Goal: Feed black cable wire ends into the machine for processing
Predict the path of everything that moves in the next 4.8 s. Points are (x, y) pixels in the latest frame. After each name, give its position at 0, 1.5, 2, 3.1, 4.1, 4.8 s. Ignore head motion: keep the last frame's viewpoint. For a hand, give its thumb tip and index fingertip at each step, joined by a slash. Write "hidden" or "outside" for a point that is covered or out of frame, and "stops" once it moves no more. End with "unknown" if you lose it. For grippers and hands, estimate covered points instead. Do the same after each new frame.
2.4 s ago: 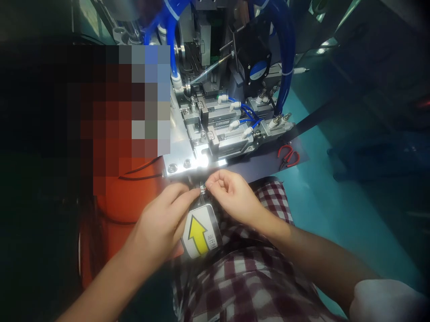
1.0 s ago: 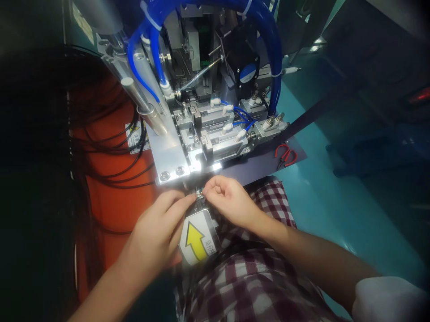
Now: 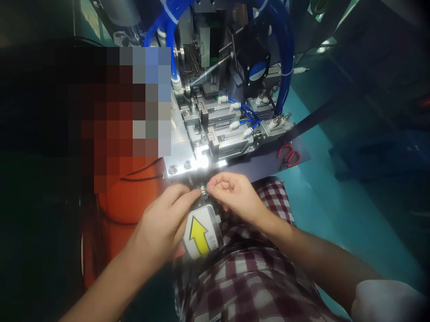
left hand: (187, 202)/(199, 194) (187, 202)/(199, 194) (187, 202)/(200, 194) (186, 202)/(200, 195) (174, 202)/(192, 196) (172, 205)/(186, 197)

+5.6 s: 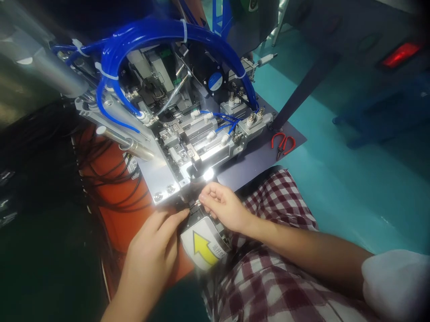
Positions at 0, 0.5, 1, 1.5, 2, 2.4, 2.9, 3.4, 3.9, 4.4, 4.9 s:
black cable with stripped wire ends: (191, 209) (192, 210) (179, 222) (171, 221) (167, 223) (151, 201) hidden hidden hidden hidden hidden
black cable with stripped wire ends: hidden hidden hidden hidden hidden hidden outside outside outside (186, 287) (178, 242)
left hand: (173, 226)/(186, 215) (173, 225)/(187, 215) (165, 233)/(167, 229) (148, 250)/(164, 226) (148, 252)/(161, 225) (143, 226)/(152, 201) outside/(142, 308) outside (101, 291)/outside (169, 259)/(161, 282) (92, 225)/(72, 215)
right hand: (198, 197)/(204, 203) (198, 196)/(205, 203) (195, 199)/(207, 203) (209, 193)/(214, 202) (239, 209)/(244, 217) (243, 217)/(248, 223) (244, 284)/(251, 286) (243, 314)/(254, 321) (230, 318)/outside (201, 315)/outside (231, 275)/(241, 299)

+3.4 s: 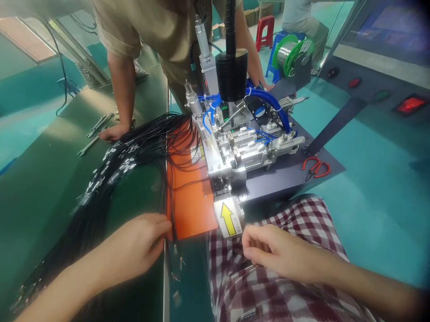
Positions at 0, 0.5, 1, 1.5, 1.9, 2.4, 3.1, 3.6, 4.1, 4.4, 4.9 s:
black cable with stripped wire ends: (173, 234) (173, 217) (217, 218) (214, 201) (226, 208) (234, 197) (225, 197) stops
left hand: (163, 231)/(165, 242) (180, 200)/(167, 217) (213, 198)/(203, 214) (170, 179)/(162, 171) (220, 214)/(224, 221) (234, 201)/(235, 206) (226, 196)/(223, 197) (223, 196)/(217, 201) (223, 195)/(220, 201) (225, 194)/(221, 204) (226, 196)/(222, 205)
right hand: (248, 252)/(254, 261) (239, 248)/(245, 255) (222, 237)/(225, 252) (245, 228)/(248, 244) (240, 202)/(240, 218) (236, 196)/(241, 204) (227, 197)/(229, 201) (228, 199)/(231, 204) (227, 202)/(231, 208) (229, 197)/(231, 201) (226, 199)/(232, 201)

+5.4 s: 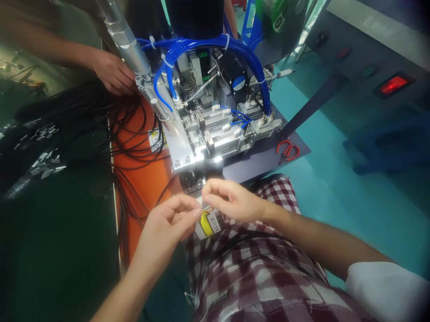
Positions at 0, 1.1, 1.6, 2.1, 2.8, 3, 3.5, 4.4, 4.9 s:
black cable with stripped wire ends: (203, 208) (198, 201) (198, 192) (203, 186) (204, 182) stops
left hand: (202, 208)/(197, 213) (197, 199)/(193, 204) (197, 191)/(195, 199) (200, 193)/(200, 194) (192, 190)/(201, 185) stops
right hand: (203, 200)/(209, 204) (202, 199)/(206, 206) (200, 189)/(206, 197) (207, 183)/(211, 190) (206, 177)/(213, 185) (206, 177)/(212, 184) (206, 178)/(212, 185) (206, 177)/(214, 186) (209, 172)/(211, 182)

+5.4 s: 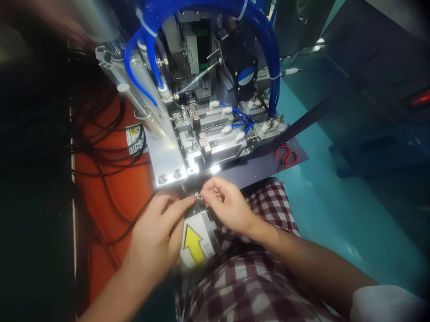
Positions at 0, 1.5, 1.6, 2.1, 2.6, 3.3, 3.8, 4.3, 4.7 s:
right hand: (200, 195)/(204, 197) (201, 194)/(205, 198) (201, 191)/(206, 198) (199, 193)/(205, 198) (199, 193)/(207, 200) (205, 201)/(206, 208) (206, 196)/(207, 203) (206, 194)/(208, 198) (198, 191)/(201, 198)

